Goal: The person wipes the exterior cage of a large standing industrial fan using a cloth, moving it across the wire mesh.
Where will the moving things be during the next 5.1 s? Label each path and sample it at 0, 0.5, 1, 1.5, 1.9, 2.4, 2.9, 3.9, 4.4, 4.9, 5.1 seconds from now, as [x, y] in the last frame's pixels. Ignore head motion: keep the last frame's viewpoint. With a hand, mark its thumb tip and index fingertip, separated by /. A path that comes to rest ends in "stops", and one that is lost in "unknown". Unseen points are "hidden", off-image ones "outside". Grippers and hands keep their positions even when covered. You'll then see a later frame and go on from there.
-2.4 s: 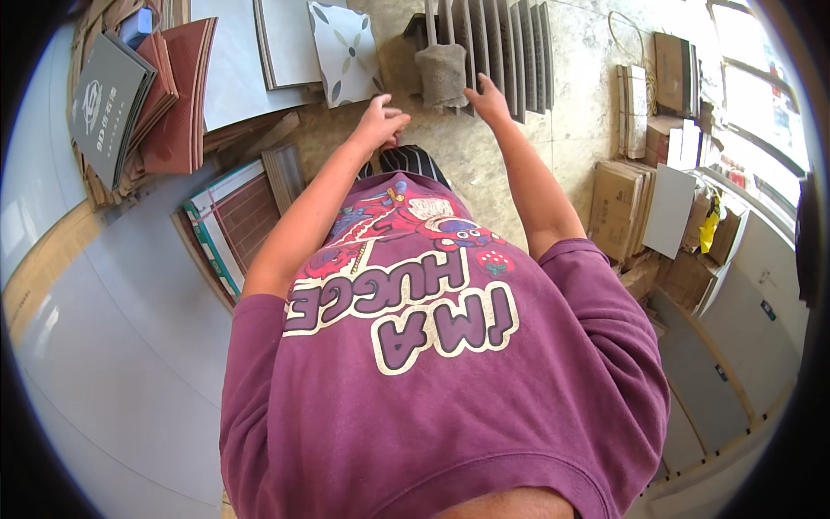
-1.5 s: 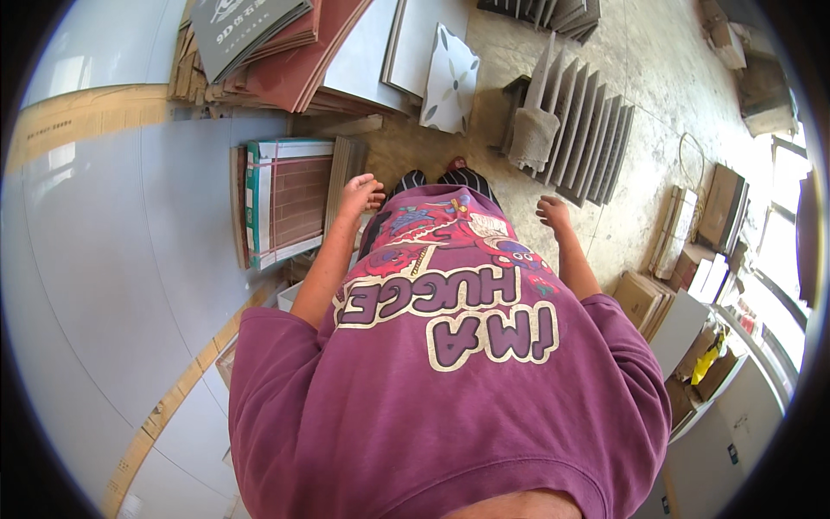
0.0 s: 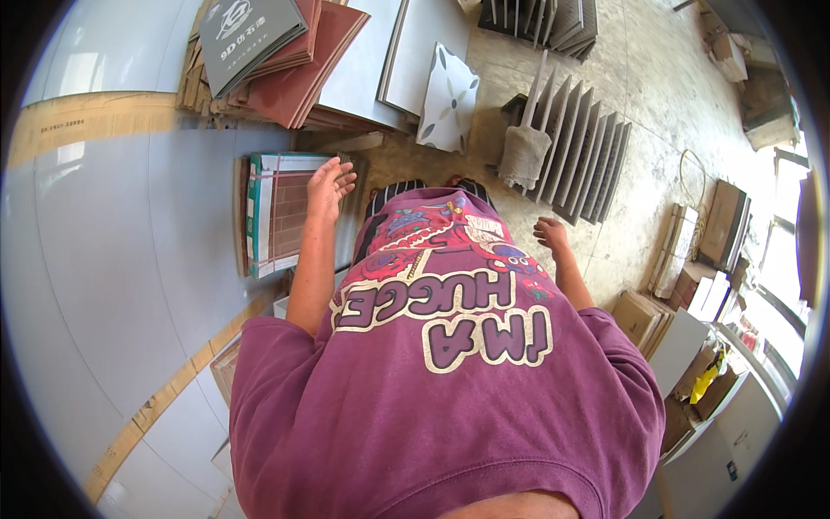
grey-brown cleaning cloth: [523, 156] [523, 156] [523, 156] [523, 156] [523, 156] [523, 156] [523, 156] [526, 154] [481, 178] [484, 230] [513, 236]
left hand: [335, 165]/[337, 159] [274, 138]/[281, 133] [225, 93]/[242, 91] [228, 86]/[246, 82] [250, 96]/[265, 93] [295, 128]/[305, 125] [291, 131]/[299, 128] [380, 152]/[380, 144] [466, 200]/[495, 164] [482, 199]/[494, 199] [509, 208]/[520, 205]
right hand: [538, 222]/[538, 218] [535, 216]/[534, 211] [527, 217]/[526, 213] [512, 225]/[514, 222] [518, 208]/[518, 205] [522, 185]/[522, 182] [526, 191]/[523, 190] [536, 164]/[540, 158] [505, 186]/[509, 175] [522, 241]/[527, 231] [543, 266]/[546, 256]

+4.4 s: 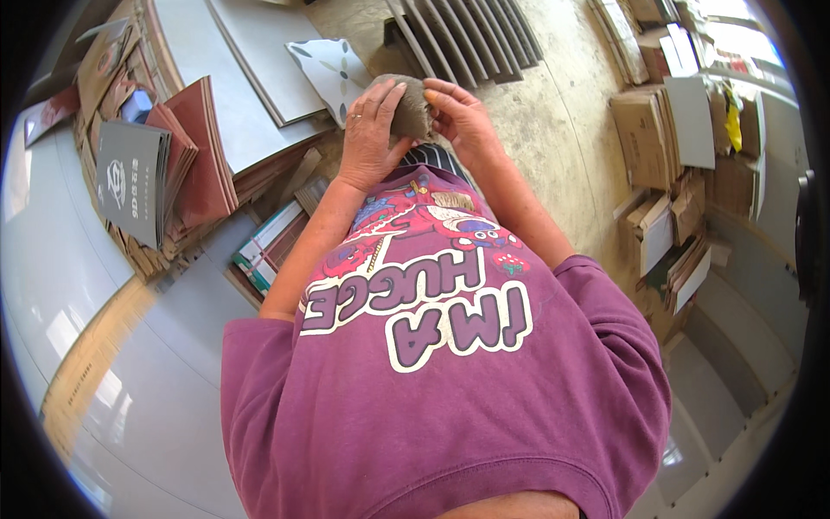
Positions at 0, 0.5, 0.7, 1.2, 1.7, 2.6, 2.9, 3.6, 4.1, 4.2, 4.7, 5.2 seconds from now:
grey-brown cleaning cloth: [406, 106] [449, 144] [477, 128] [569, 128] [594, 154] [647, 93] [674, 96] [683, 89] [678, 41] [676, 31] outside outside
left hand: [412, 135]/[406, 85] [423, 121]/[434, 113] [451, 109]/[459, 99] [558, 121]/[562, 119] [589, 140]/[594, 139] [645, 106]/[641, 90] [669, 106]/[665, 94] [678, 86]/[675, 82] [671, 37]/[667, 36] [667, 30]/[664, 29] outside outside
right hand: [431, 94]/[427, 83] [487, 125]/[484, 113] [525, 130]/[519, 120] [599, 158]/[597, 143] [607, 152]/[607, 145] [659, 102]/[662, 98] [683, 100]/[684, 98] [688, 92]/[689, 88] [682, 45]/[681, 42] [683, 33]/[682, 31] outside outside

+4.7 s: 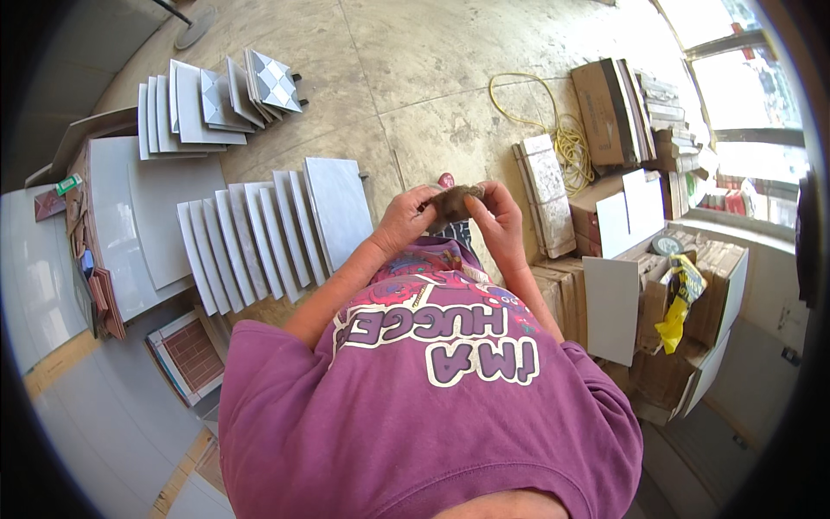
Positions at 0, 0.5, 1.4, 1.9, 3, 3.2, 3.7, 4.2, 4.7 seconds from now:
grey-brown cleaning cloth: [453, 204] [471, 103] [401, 7] outside outside outside outside outside outside
left hand: [435, 207]/[444, 197] [448, 109]/[450, 110] [393, 13]/[395, 16] outside outside outside outside outside outside
right hand: [469, 200]/[472, 193] [493, 91]/[493, 89] outside outside outside outside outside outside outside

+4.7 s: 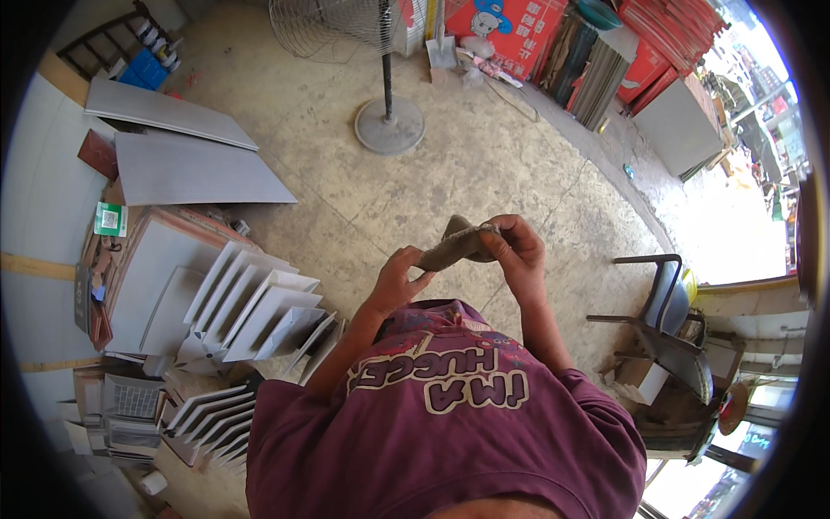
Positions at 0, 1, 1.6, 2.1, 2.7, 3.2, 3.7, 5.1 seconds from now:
grey-brown cleaning cloth: [458, 245] [473, 94] [457, 75] [430, 60] [390, 54] [386, 53] [395, 34] [379, 46]
left hand: [430, 272]/[425, 260] [395, 148]/[389, 147] [378, 113]/[374, 116] [353, 91]/[352, 94] [379, 46]/[379, 48] [377, 39]/[377, 40] [390, 27]/[387, 26] [354, 26]/[354, 23]
right hand: [487, 236]/[488, 230] [519, 56]/[518, 54] [513, 34]/[512, 32] [491, 22]/[490, 22] [398, 41]/[401, 38] [390, 38]/[391, 36] [398, 27]/[396, 19] [407, 42]/[404, 41]

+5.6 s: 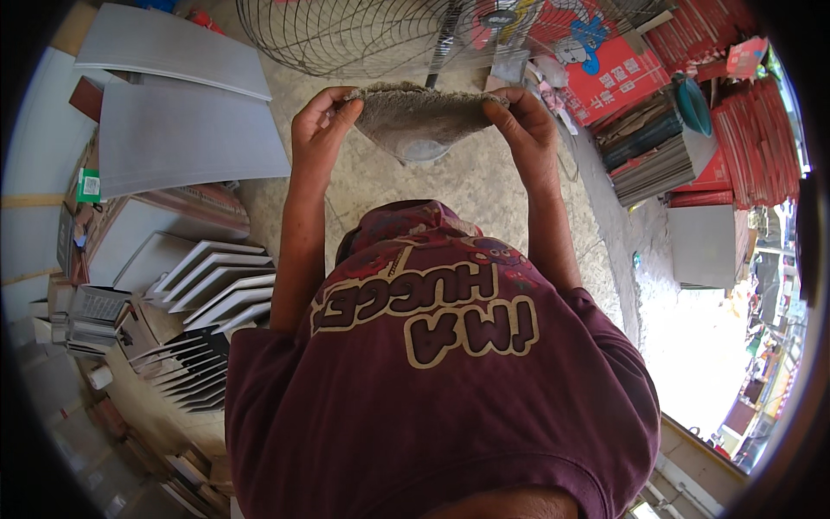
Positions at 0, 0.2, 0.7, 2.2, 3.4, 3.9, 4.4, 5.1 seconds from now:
grey-brown cleaning cloth: [420, 119] [423, 128] [417, 130] [435, 145] [419, 159] stops
left hand: [358, 102]/[358, 91] [368, 102]/[369, 90] [378, 98]/[377, 89] [407, 128]/[393, 123] [414, 131]/[417, 137] [403, 130]/[407, 129] [408, 146]/[412, 140] [412, 153]/[408, 136]
right hand: [489, 108]/[489, 99] [494, 110]/[494, 102] [485, 117]/[484, 108] [486, 114]/[487, 104] [433, 166]/[426, 153] [430, 161]/[435, 141] [440, 154]/[444, 138] [440, 160]/[439, 145]

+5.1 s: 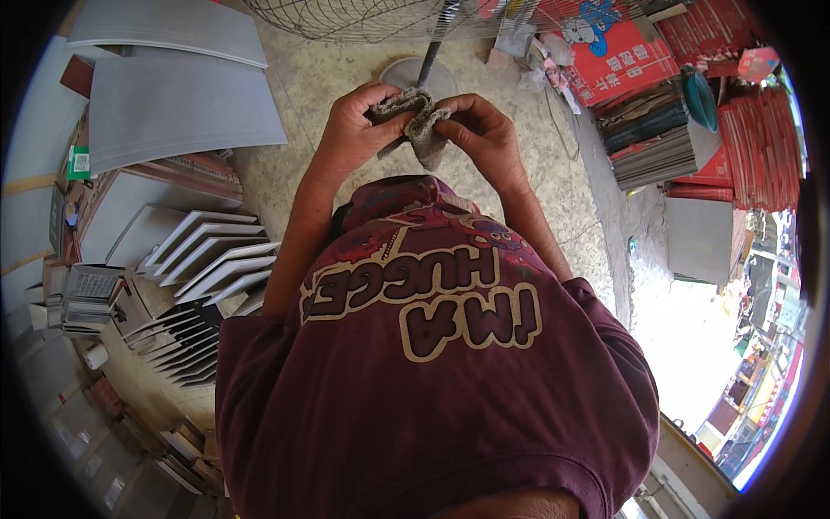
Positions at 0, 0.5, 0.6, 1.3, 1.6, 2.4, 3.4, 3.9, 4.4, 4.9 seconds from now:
grey-brown cleaning cloth: [415, 122] [412, 110] [408, 108] [418, 121] [420, 119] [428, 113] [427, 102] [434, 105] [425, 108] [421, 112]
left hand: [412, 117]/[408, 99] [417, 105]/[408, 99] [412, 99]/[404, 97] [409, 107]/[396, 107] [414, 108]/[414, 105] [423, 112]/[421, 93] [419, 110]/[416, 92] [432, 122]/[423, 98] [414, 121]/[410, 102] [410, 118]/[405, 98]

